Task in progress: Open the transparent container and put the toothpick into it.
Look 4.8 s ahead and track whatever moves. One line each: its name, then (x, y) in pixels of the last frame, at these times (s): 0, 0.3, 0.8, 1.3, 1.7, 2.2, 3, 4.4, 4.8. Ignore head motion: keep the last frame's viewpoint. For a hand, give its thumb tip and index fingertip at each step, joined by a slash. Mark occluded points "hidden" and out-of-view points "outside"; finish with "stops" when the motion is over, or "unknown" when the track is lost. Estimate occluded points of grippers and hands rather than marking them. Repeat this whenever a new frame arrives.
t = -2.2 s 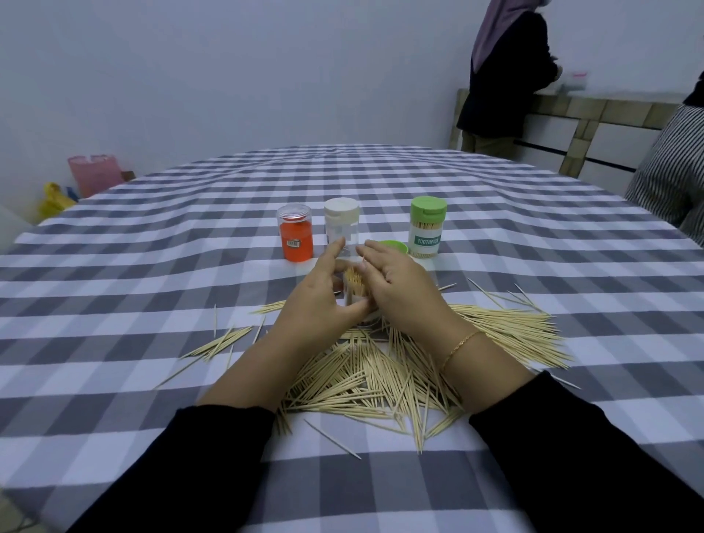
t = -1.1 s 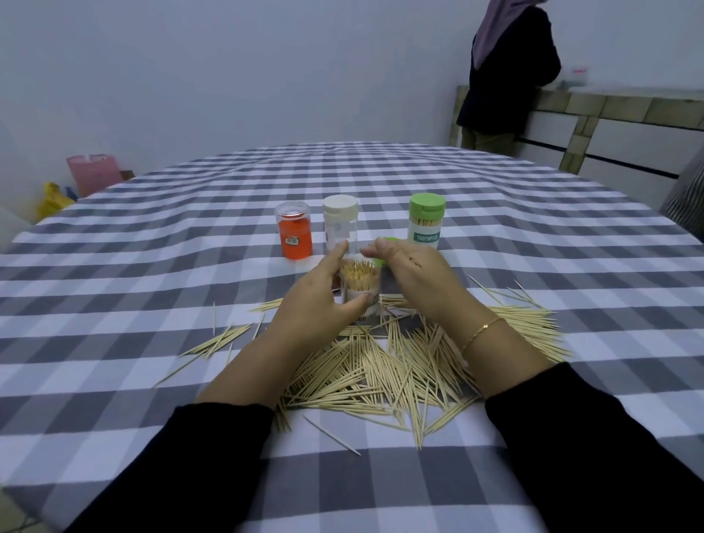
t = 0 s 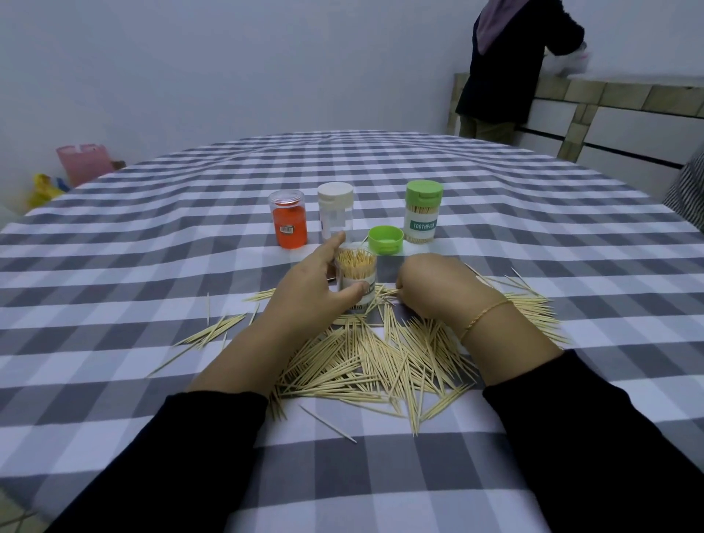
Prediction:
bunch of wooden toothpicks: hidden hidden hidden (392, 266) (401, 220) (380, 220) (364, 247) hidden hidden
left hand: (367, 282)/(341, 224) (367, 282)/(341, 224) (369, 282)/(341, 225) (368, 281)/(342, 224) (368, 281)/(342, 225) (375, 284)/(343, 220) (375, 285)/(341, 217) (369, 284)/(369, 242) (368, 284)/(368, 241)
right hand: (406, 307)/(406, 301) (408, 292)/(401, 282) (385, 281)/(387, 278) (415, 277)/(404, 266) (393, 230)/(387, 237) (369, 227)/(365, 223) (364, 233)/(364, 211) (437, 280)/(430, 284) (430, 299)/(435, 304)

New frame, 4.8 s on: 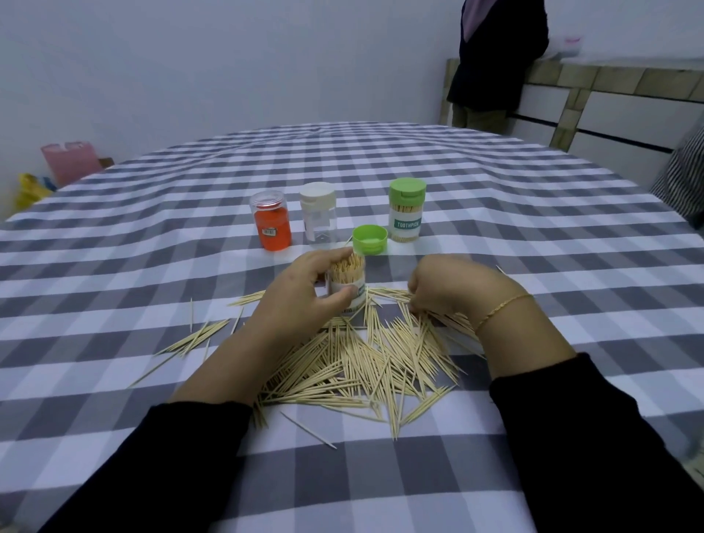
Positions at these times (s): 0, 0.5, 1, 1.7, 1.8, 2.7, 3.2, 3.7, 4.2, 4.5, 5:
bunch of wooden toothpicks: hidden hidden hidden (397, 242) (397, 233) (349, 235) (349, 243) (345, 267) hidden hidden hidden
left hand: (351, 287)/(350, 243) (353, 287)/(351, 243) (353, 287)/(349, 242) (357, 291)/(341, 229) (357, 291)/(335, 227) (359, 291)/(328, 224) (358, 292)/(341, 224) (359, 291)/(348, 237) (360, 292)/(321, 218) (361, 292)/(327, 221) (355, 289)/(331, 227)
right hand: (414, 299)/(420, 304) (416, 288)/(405, 284) (403, 290)/(396, 282) (393, 232)/(385, 239) (394, 222)/(386, 225) (343, 239)/(337, 240) (346, 241)/(344, 222) (345, 238)/(334, 235) (335, 247)/(322, 248) (350, 227)/(329, 237) (372, 224)/(357, 246)

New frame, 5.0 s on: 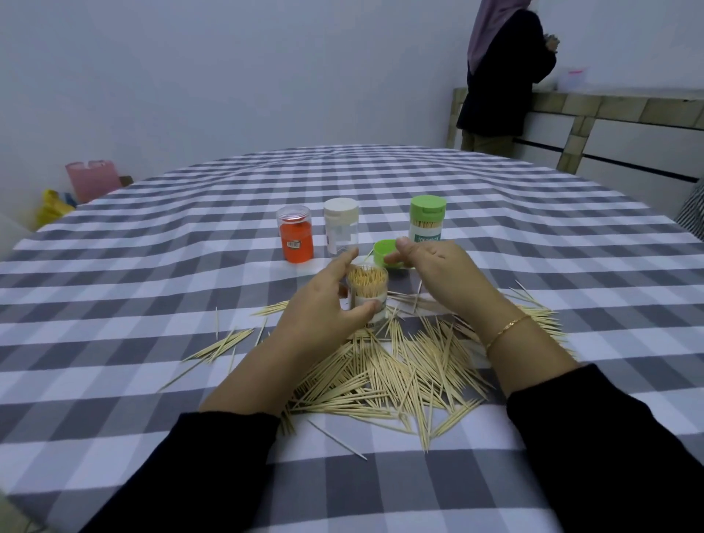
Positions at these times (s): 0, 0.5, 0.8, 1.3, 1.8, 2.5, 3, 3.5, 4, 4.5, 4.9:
clear toothpick container with green label: (367, 293) (352, 289) (356, 290) stops
left hand: (379, 301)/(355, 241) (366, 292)/(336, 233) (368, 295)/(340, 237) stops
right hand: (397, 237)/(381, 259) (416, 296)/(397, 294) (411, 303)/(409, 308) (382, 337)/(402, 317) (383, 312)/(409, 315) (394, 312)/(405, 326) (405, 312)/(392, 306) (398, 326)/(425, 328) (414, 316)/(407, 304) (389, 302)/(389, 290) (408, 298)/(412, 297)

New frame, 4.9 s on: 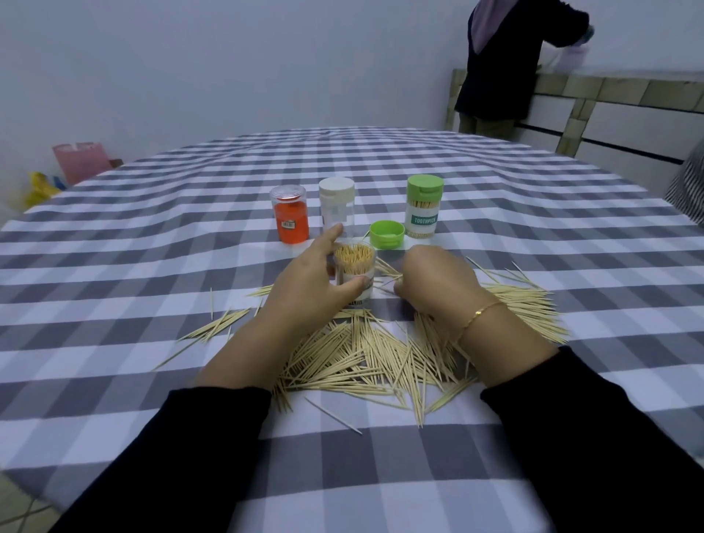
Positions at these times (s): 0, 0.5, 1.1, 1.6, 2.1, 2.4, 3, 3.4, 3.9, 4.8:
bunch of wooden toothpicks: (391, 270) (414, 254) (415, 199) (376, 211) (367, 229) (364, 242) (364, 247) hidden hidden hidden
left hand: (370, 276)/(340, 217) (368, 277)/(340, 218) (373, 277)/(345, 218) (375, 277)/(345, 218) (378, 276)/(349, 221) (373, 268)/(369, 228) (357, 239)/(373, 233) (346, 228)/(355, 247) (334, 220)/(343, 207) (344, 262)/(350, 234)
right hand: (404, 278)/(408, 276) (407, 239)/(400, 245) (404, 206)/(402, 203) (368, 221)/(361, 222) (364, 240)/(358, 246) (362, 247)/(356, 254) (361, 237)/(362, 248) (367, 237)/(379, 270) (369, 224)/(363, 213) (387, 204)/(364, 198)

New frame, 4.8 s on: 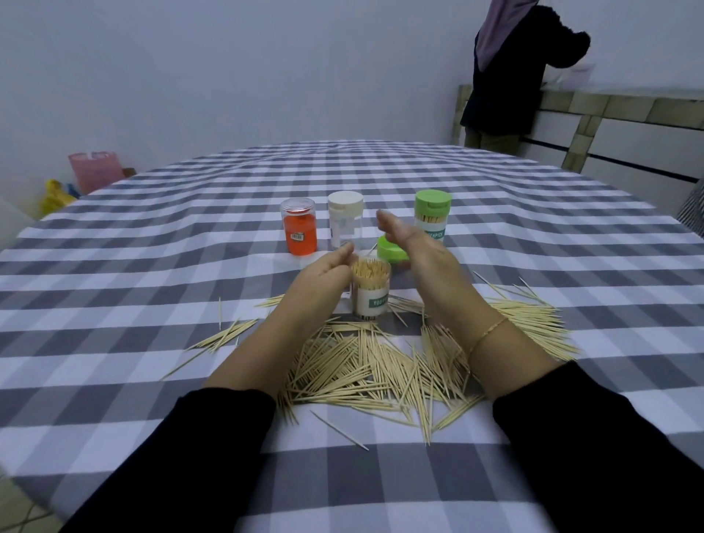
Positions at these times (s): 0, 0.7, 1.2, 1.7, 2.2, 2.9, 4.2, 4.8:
bunch of wooden toothpicks: hidden hidden hidden hidden (439, 269) (421, 216) hidden hidden
left hand: (352, 275)/(358, 248) (377, 283)/(362, 243) (376, 283)/(362, 243) (376, 285)/(362, 245) (376, 286)/(362, 245) (380, 285)/(364, 242) (386, 291)/(375, 257) (384, 292)/(360, 246)
right hand: (396, 220)/(373, 213) (390, 248)/(383, 249) (480, 309)/(485, 308) (488, 304)/(494, 301) (441, 276)/(435, 280) (414, 219)/(409, 215) (365, 254)/(357, 239) (395, 261)/(399, 249)

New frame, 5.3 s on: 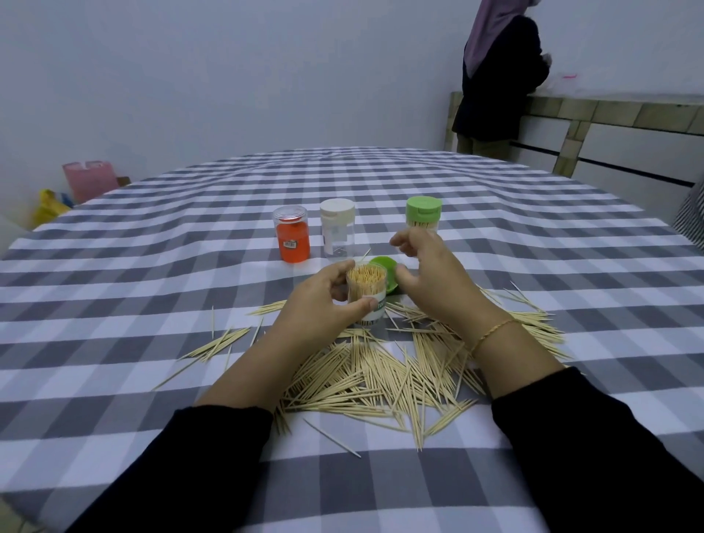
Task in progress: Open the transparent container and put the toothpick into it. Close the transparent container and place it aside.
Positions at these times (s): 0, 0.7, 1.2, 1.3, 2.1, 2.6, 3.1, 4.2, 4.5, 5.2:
clear toothpick container with green label: (367, 293) (368, 295) (368, 296) (369, 297) (370, 299) (370, 300) (370, 299) (370, 299) (368, 301) (391, 243)
green plastic lid: (384, 274) (383, 257) (368, 265) (368, 266) (370, 268) (370, 266) (369, 271) (370, 272) (370, 272) (386, 213)
left hand: (376, 298)/(352, 253) (376, 299)/(354, 254) (383, 299)/(371, 281) (387, 300)/(370, 280) (383, 297)/(369, 282) (381, 297)/(367, 281) (379, 296)/(366, 279) (382, 292)/(368, 282) (383, 297)/(365, 296) (351, 229)/(337, 192)
right hand: (394, 262)/(388, 237) (390, 251)/(394, 215) (355, 273)/(353, 243) (350, 277)/(350, 251) (354, 277)/(374, 209) (347, 276)/(375, 210) (363, 265)/(372, 211) (359, 272)/(368, 217) (361, 291)/(359, 238) (379, 224)/(380, 195)

